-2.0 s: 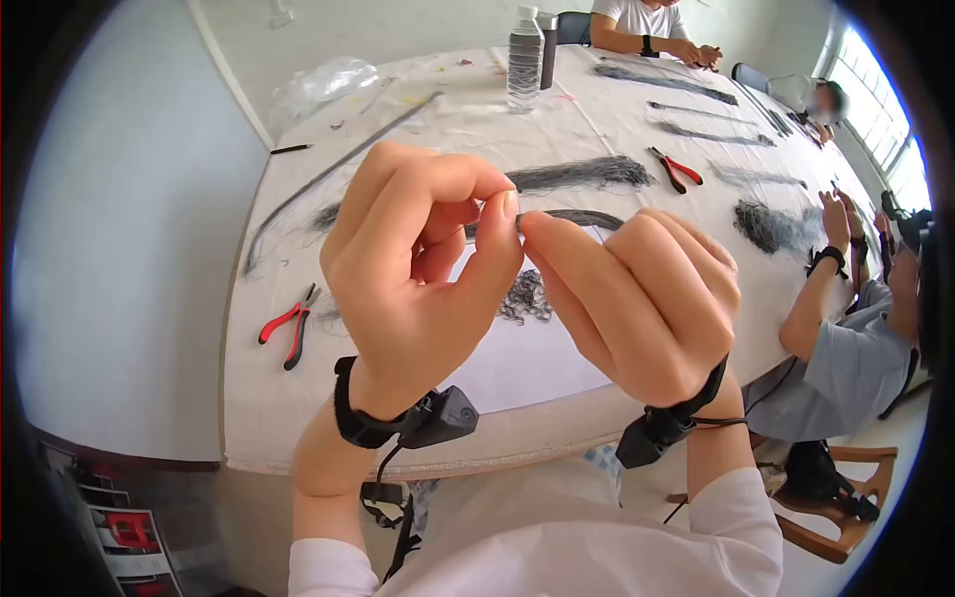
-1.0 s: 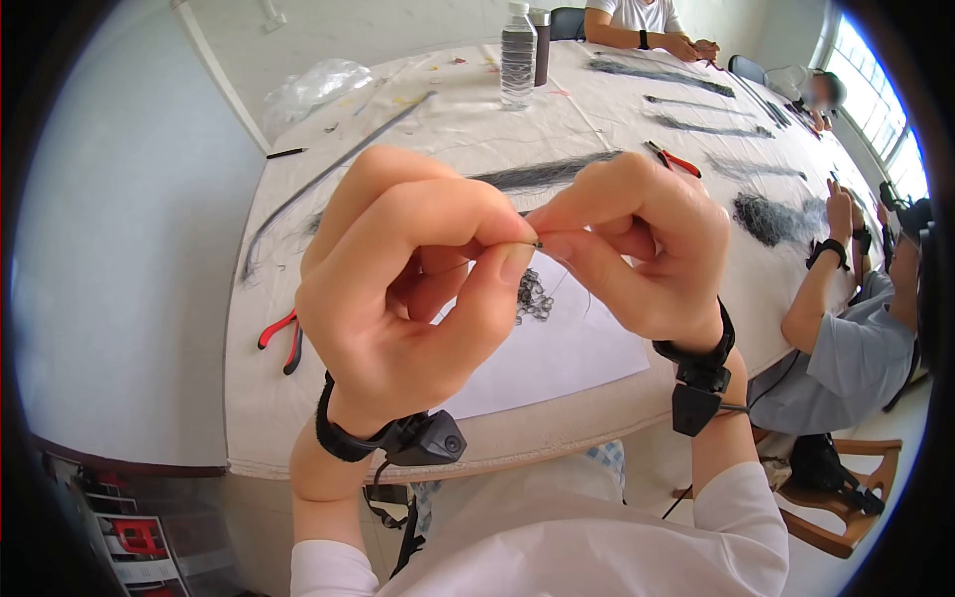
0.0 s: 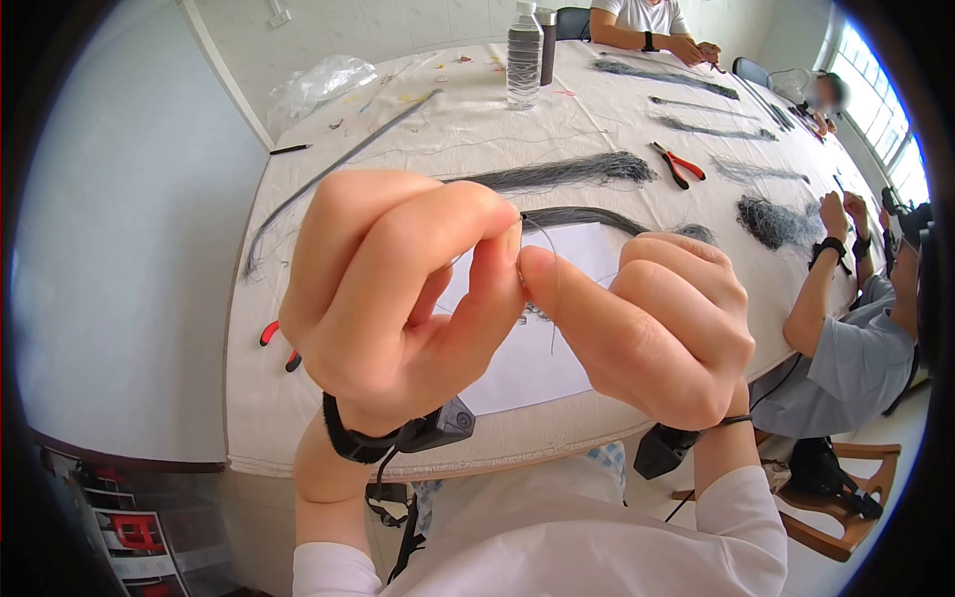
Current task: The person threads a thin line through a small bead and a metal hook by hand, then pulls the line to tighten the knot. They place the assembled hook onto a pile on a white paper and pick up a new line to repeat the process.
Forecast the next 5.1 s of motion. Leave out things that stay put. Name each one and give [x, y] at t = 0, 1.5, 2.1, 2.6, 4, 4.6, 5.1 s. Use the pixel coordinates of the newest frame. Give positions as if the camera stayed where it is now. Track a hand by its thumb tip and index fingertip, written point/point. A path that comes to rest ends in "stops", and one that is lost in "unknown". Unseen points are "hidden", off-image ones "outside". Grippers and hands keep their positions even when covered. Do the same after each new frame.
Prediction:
thin gray fishing line with hook: [522, 221] [506, 203] [532, 218] [573, 246] [548, 237] [553, 247] [560, 253]
left hand: [474, 221]/[489, 208] [473, 193]/[478, 189] [494, 209]/[505, 207] [556, 252]/[546, 244] [513, 234]/[518, 225] [525, 246]/[546, 240] [519, 245]/[539, 242]
right hand: [564, 286]/[540, 258] [565, 249]/[547, 227] [600, 310]/[576, 278] [630, 286]/[630, 248] [540, 286]/[551, 274] [560, 213]/[564, 197] [621, 273]/[624, 251]

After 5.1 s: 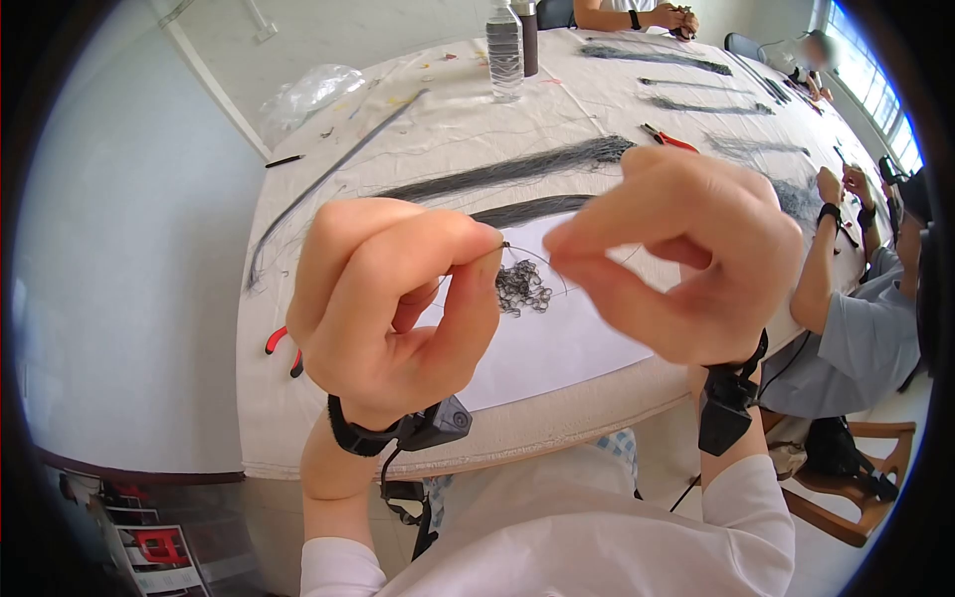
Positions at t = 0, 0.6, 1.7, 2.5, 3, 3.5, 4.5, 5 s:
thin gray fishing line with hook: [507, 245] [507, 255] [526, 238] [549, 248] [523, 239] [509, 238] [518, 244] [533, 263]
left hand: [472, 240]/[480, 235] [479, 248]/[487, 243] [483, 245]/[498, 240] [512, 243]/[510, 234] [487, 240]/[475, 237] [466, 238]/[464, 233] [484, 240]/[481, 240] [495, 252]/[509, 250]
right hand: [579, 259]/[569, 236] [594, 286]/[577, 273] [577, 298]/[543, 258] [560, 207]/[553, 183] [530, 237]/[522, 223] [527, 292]/[532, 281] [536, 272]/[519, 263] [570, 268]/[562, 270]

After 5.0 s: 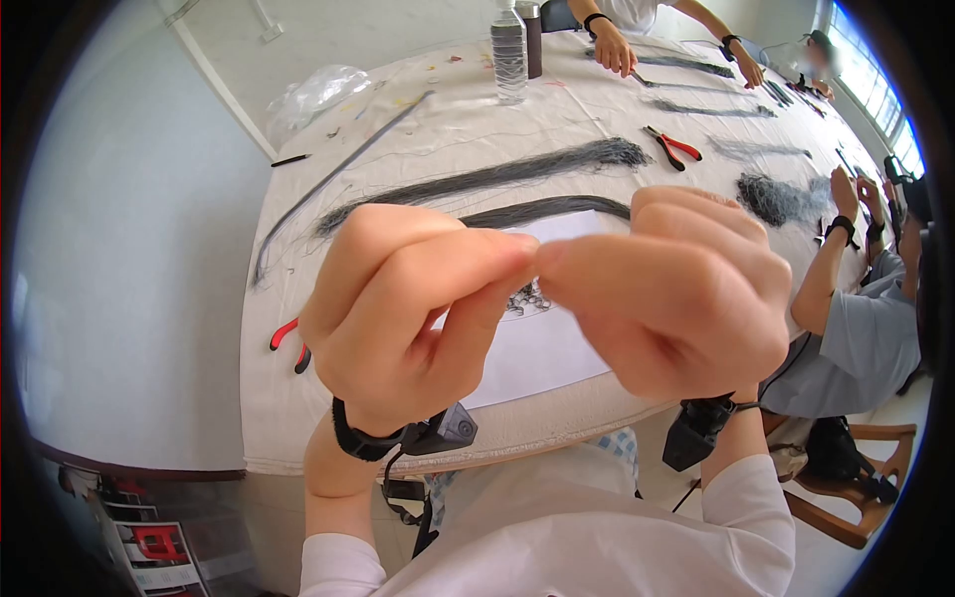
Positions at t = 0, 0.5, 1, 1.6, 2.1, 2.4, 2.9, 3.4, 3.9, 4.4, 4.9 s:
thin gray fishing line with hook: [537, 254] [545, 254] [538, 249] [569, 268] [538, 254] [531, 243] [553, 270] [533, 250] [536, 250] [547, 267] [527, 225]
left hand: [501, 244]/[515, 241] [519, 262]/[488, 260] [507, 243]/[498, 245] [536, 265]/[517, 257] [515, 253]/[499, 241] [498, 243]/[483, 233] [518, 258]/[507, 252] [502, 246]/[489, 242] [496, 245]/[494, 235] [511, 264]/[500, 258] [502, 231]/[488, 220]
right hand: [572, 260]/[564, 258] [549, 238]/[546, 224] [545, 295]/[540, 284] [580, 236]/[581, 216] [535, 270]/[541, 243] [530, 297]/[533, 280] [578, 256]/[582, 238] [535, 262]/[528, 246] [545, 294]/[547, 280] [568, 246]/[569, 226] [539, 224]/[520, 210]

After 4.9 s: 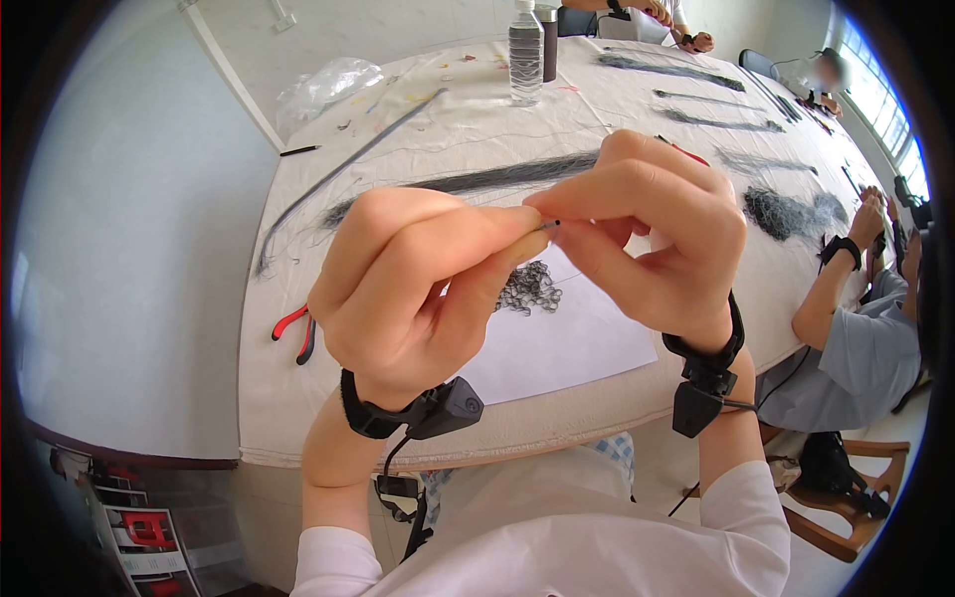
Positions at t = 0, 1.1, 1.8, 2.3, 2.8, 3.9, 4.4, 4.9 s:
thin gray fishing line with hook: [554, 224] [576, 256] [553, 240] [551, 238] [557, 233] [536, 237] [536, 223] [541, 193]
left hand: [528, 229]/[519, 216] [553, 264]/[548, 247] [525, 242]/[516, 228] [511, 235]/[515, 226] [518, 225]/[518, 227] [501, 231]/[495, 233] [477, 232]/[484, 225] [420, 242]/[416, 226]
right hand: [563, 224]/[548, 209] [593, 223]/[602, 202] [538, 263]/[545, 247] [547, 284]/[555, 270] [586, 217]/[586, 192] [581, 257]/[562, 210] [660, 160]/[655, 143] [800, 95]/[803, 90]

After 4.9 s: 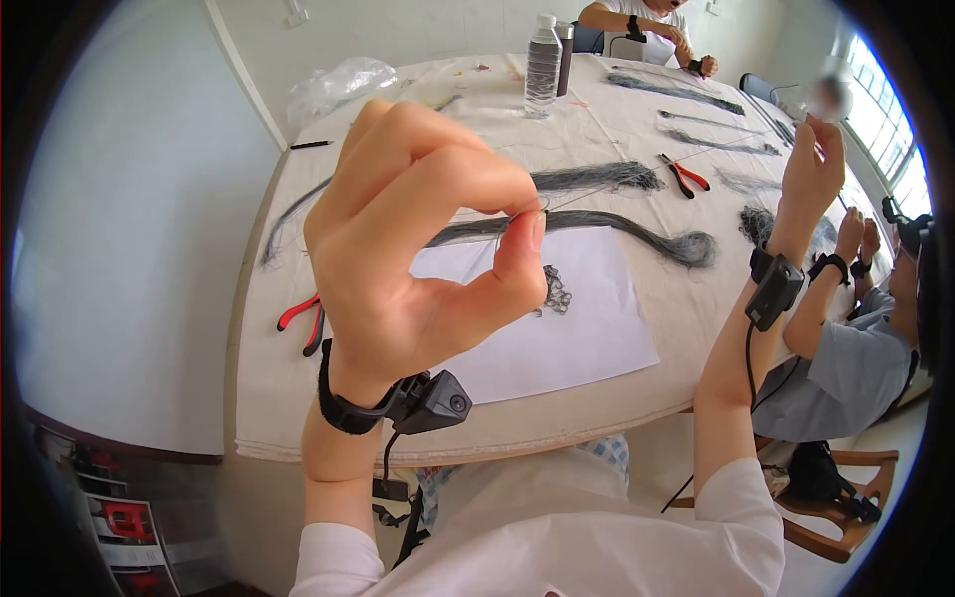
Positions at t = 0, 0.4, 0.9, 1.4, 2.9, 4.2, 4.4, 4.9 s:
thin gray fishing line with hook: [575, 199] [513, 192] [545, 202] [575, 198] [570, 220] [597, 255] [597, 252] [605, 270]
left hand: [498, 225]/[504, 208] [464, 198]/[473, 194] [514, 203]/[525, 198] [519, 217]/[532, 211] [522, 221]/[539, 209] [553, 259]/[545, 270] [594, 247]/[544, 260] [545, 270]/[557, 283]
right hand: [801, 124]/[804, 119] [746, 102]/[750, 60] [586, 215]/[577, 195] [671, 149]/[674, 139] [765, 152]/[740, 111] [681, 125]/[677, 211] [681, 121]/[676, 207] [794, 205]/[710, 265]

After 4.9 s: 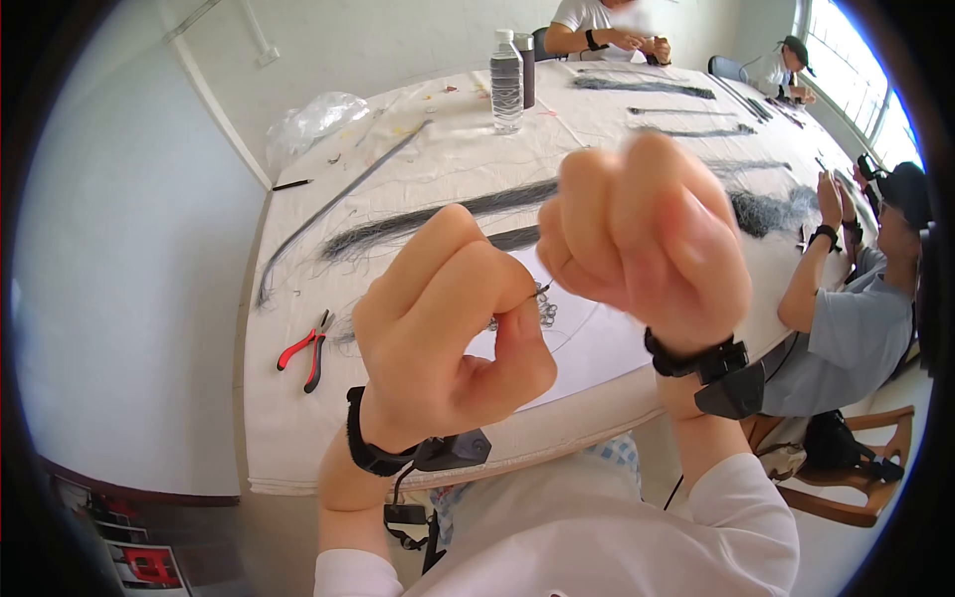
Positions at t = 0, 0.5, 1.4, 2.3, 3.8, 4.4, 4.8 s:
thin gray fishing line with hook: [543, 290] [511, 255] [507, 217] [508, 181] hidden hidden hidden
thin gray fishing line: hidden hidden hidden hidden hidden [509, 226] [499, 278]
left hand: [498, 293]/[507, 305] [480, 262]/[488, 284] [469, 219]/[481, 266] [382, 199]/[391, 207] [345, 232]/[352, 230] [477, 230]/[480, 244] [407, 309]/[405, 321]
right hand: [722, 196]/[649, 269] [526, 211]/[514, 195] [515, 205]/[510, 200] [623, 162]/[626, 160] [517, 231]/[517, 226] [536, 207]/[540, 204] [595, 241]/[598, 238]

